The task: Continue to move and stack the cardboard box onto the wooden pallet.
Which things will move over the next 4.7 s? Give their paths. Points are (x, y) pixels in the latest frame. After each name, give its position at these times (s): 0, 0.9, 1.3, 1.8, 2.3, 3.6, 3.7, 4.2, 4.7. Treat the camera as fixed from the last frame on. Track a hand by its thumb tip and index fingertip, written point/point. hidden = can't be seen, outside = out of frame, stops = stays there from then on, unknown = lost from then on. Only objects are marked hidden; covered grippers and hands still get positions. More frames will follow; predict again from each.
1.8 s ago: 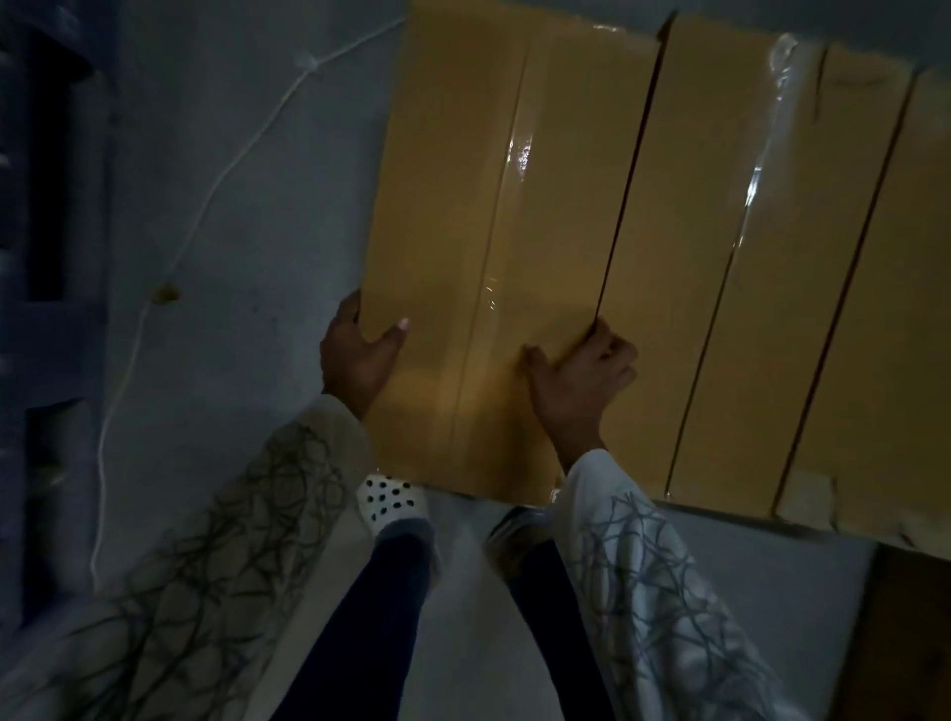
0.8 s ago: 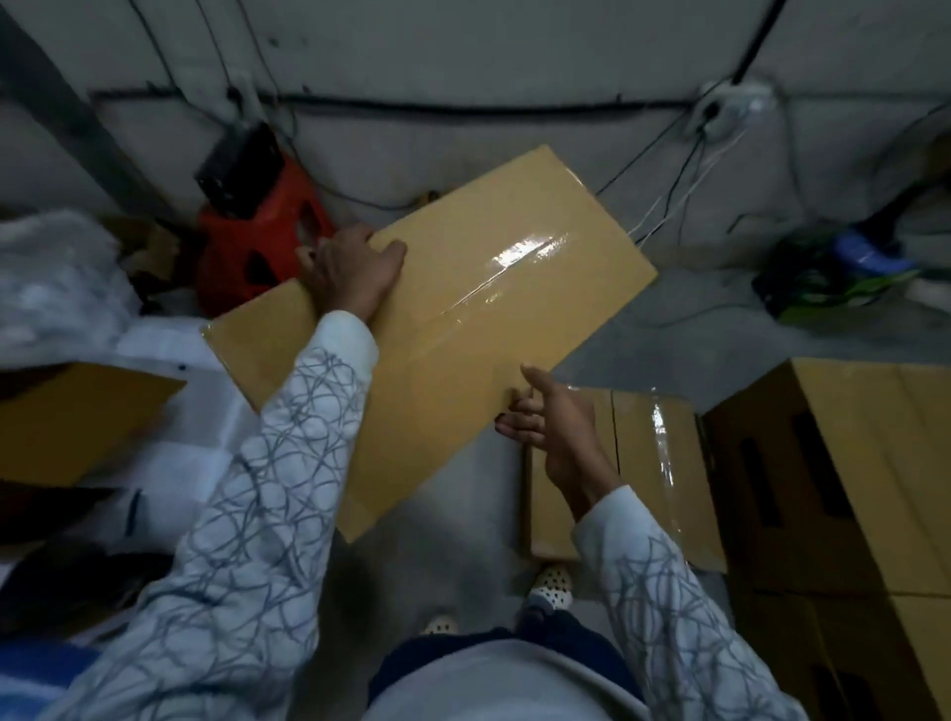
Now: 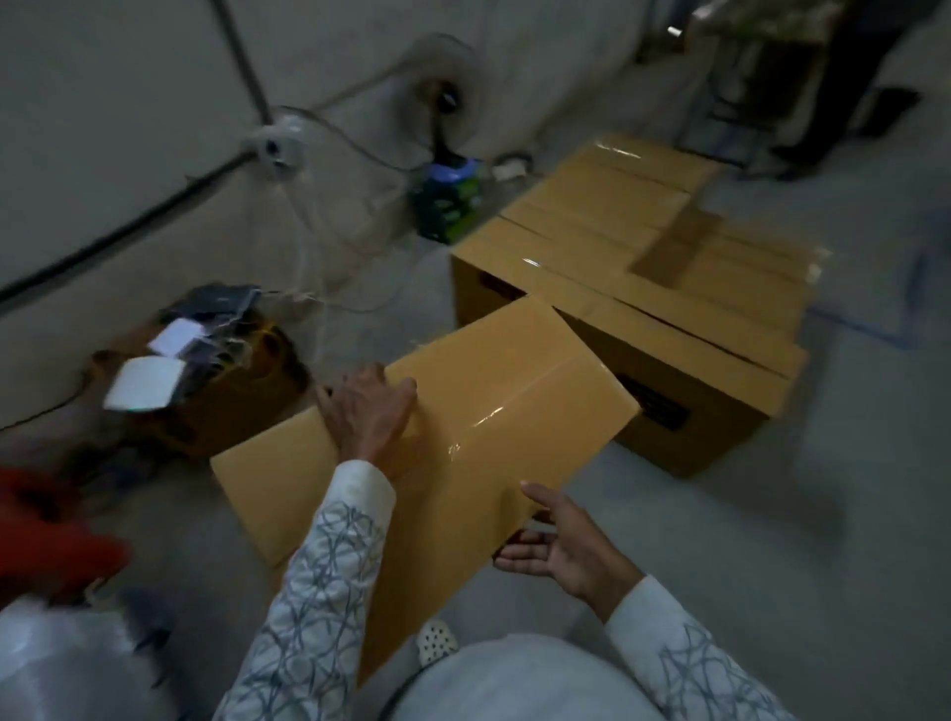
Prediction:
brown cardboard box with smooth tape: (438, 453) outside outside outside (919, 160) (740, 275) (738, 277) (722, 280) (722, 279)
left hand: (409, 381)/(388, 384) outside outside outside (913, 152)/(869, 153) (823, 311)/(824, 336) (817, 317)/(824, 338) (797, 326)/(794, 333) (794, 334)/(794, 339)
right hand: (512, 490)/(520, 518) outside outside outside (950, 146)/(942, 165) (783, 266)/(772, 265) (782, 269)/(770, 269) (773, 273)/(755, 269) (775, 271)/(754, 272)

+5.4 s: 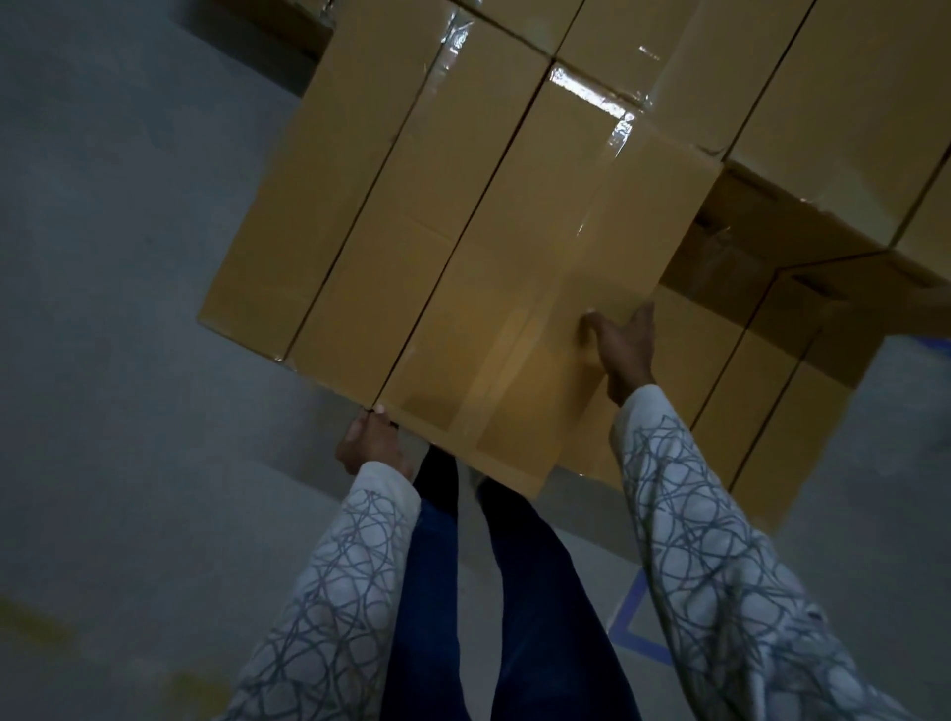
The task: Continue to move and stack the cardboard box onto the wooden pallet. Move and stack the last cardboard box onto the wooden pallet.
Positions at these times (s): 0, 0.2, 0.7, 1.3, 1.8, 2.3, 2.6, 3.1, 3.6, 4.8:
brown cardboard box with smooth tape: (547, 279) (544, 279) (539, 301) (547, 271) (542, 272) (543, 271) (539, 270) (539, 268) (534, 277) (545, 231)
left hand: (368, 413)/(379, 412) (386, 406)/(387, 409) (584, 270)/(575, 233) (693, 166)/(708, 132) (685, 161)/(705, 128) (683, 162)/(705, 126) (685, 162)/(704, 128) (695, 176)/(715, 142) (699, 178)/(717, 142) (410, 587)/(415, 565)
right hand: (583, 306)/(641, 299) (580, 308)/(643, 299) (644, 228)/(701, 222) (686, 204)/(729, 180) (684, 201)/(728, 172) (690, 190)/(741, 164) (704, 167)/(732, 166) (697, 178)/(718, 169) (712, 169)/(709, 167) (433, 588)/(436, 540)

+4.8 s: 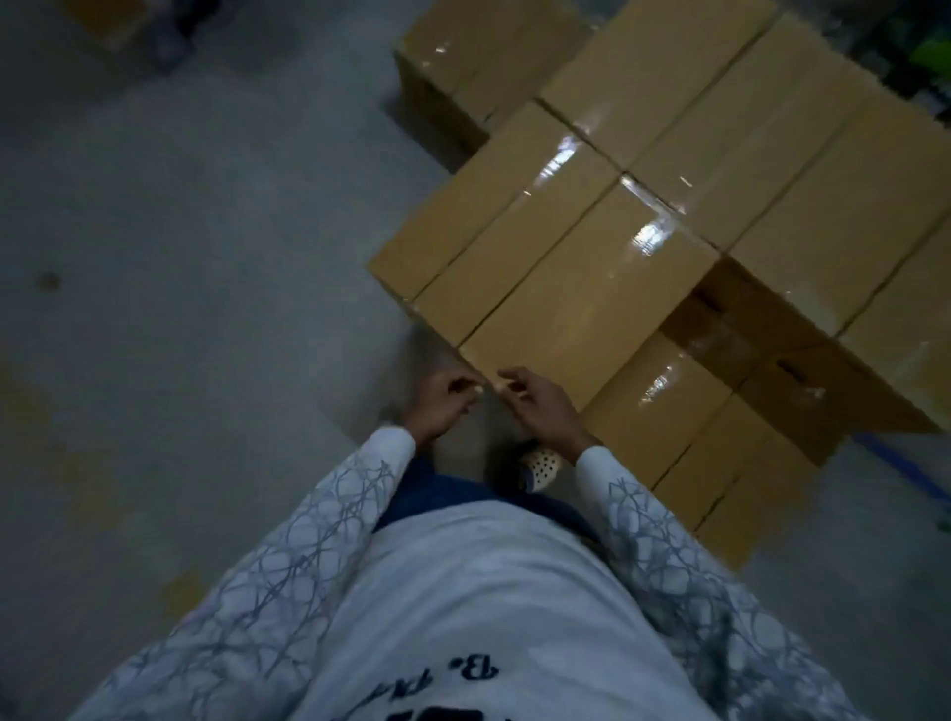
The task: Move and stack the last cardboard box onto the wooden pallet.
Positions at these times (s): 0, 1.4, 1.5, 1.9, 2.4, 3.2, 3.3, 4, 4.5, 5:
brown cardboard box with dark seam: (461, 42) (461, 42) (461, 42) (461, 42) (461, 42) (461, 42) (481, 26) outside outside outside
left hand: (477, 395)/(481, 389) (96, 114)/(85, 115) (103, 70)/(69, 54) outside outside outside/(431, 2) (444, 5)/(434, 3) outside outside outside
right hand: (495, 386)/(497, 377) (133, 58)/(145, 85) (119, 10)/(139, 47) outside outside (463, 12)/(468, 21) (472, 28)/(482, 40) outside outside outside

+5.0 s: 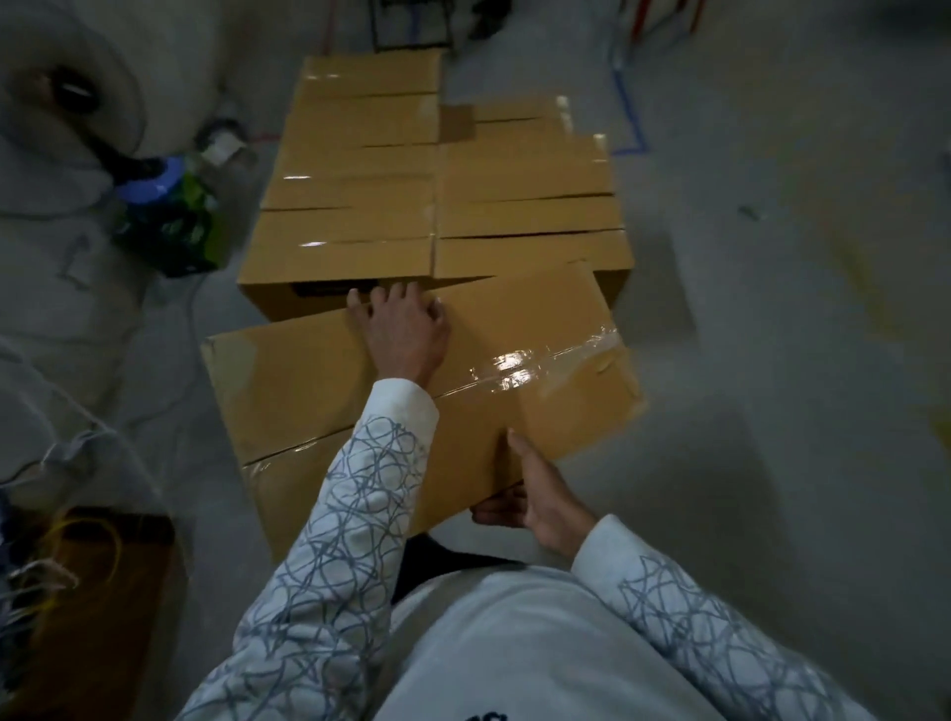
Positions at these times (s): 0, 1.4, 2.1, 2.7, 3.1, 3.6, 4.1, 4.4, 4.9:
brown cardboard box with dark seam: (431, 398) (859, 103) (771, 3) outside outside (594, 17) (538, 101) (526, 107) (525, 111)
left hand: (437, 301)/(420, 303) (858, 37)/(829, 36) outside outside outside outside/(600, 22) (559, 101)/(549, 120) (570, 101)/(565, 121) (616, 115)/(610, 113)
right hand: (505, 432)/(501, 455) (911, 122)/(891, 167) outside/(828, 20) outside outside outside (536, 66)/(530, 72) (554, 80)/(539, 84) (599, 84)/(587, 91)

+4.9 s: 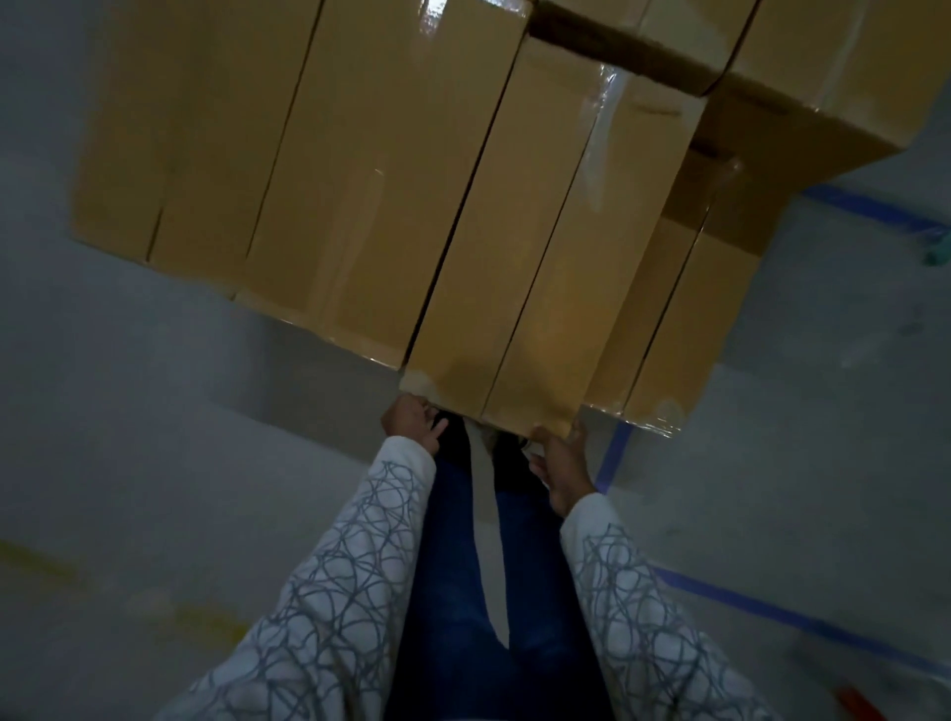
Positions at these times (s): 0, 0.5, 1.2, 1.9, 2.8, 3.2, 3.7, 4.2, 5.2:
brown cardboard box with dark seam: (547, 238) (543, 236) (547, 227) (552, 221) (548, 230) (531, 219) stops
left hand: (427, 406)/(432, 396) (416, 400)/(419, 388) (396, 362)/(407, 356) (370, 368)/(395, 368) (404, 373)/(413, 389) (356, 440)/(377, 458) outside outside outside
right hand: (532, 426)/(559, 412) (530, 410)/(555, 401) (538, 393)/(559, 383) (531, 396)/(565, 390) (531, 421)/(560, 407) (388, 467)/(427, 442) (17, 467)/(69, 446) outside outside

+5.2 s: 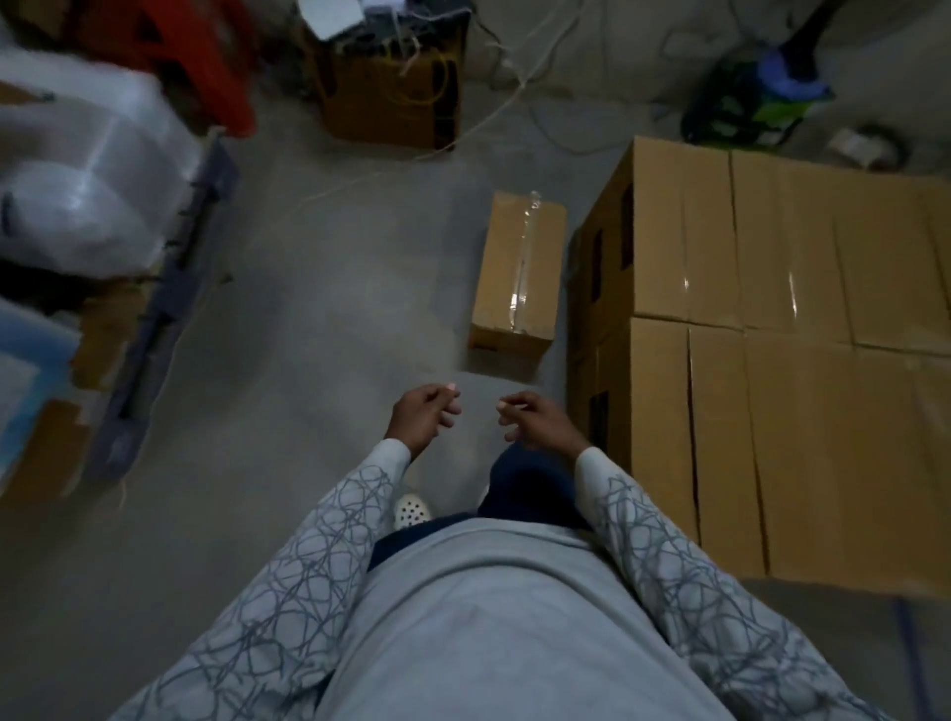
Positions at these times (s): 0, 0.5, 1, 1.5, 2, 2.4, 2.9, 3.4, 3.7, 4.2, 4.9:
brown cardboard box with torn corners: (520, 271) (520, 271) (520, 271) (522, 248) (516, 152) (484, 132) (534, 349) (684, 708) outside outside outside
left hand: (450, 386)/(458, 398) (500, 247)/(503, 261) (498, 248)/(495, 254) (503, 250)/(494, 253) (493, 113)/(467, 112) (513, 85)/(487, 56) (611, 356)/(618, 309) outside/(804, 673) outside outside outside
right hand: (500, 404)/(500, 405) (563, 254)/(559, 254) (541, 264)/(544, 266) (541, 260)/(561, 267) (568, 153)/(566, 175) (517, 164)/(498, 185) (503, 416)/(486, 435) outside outside outside outside

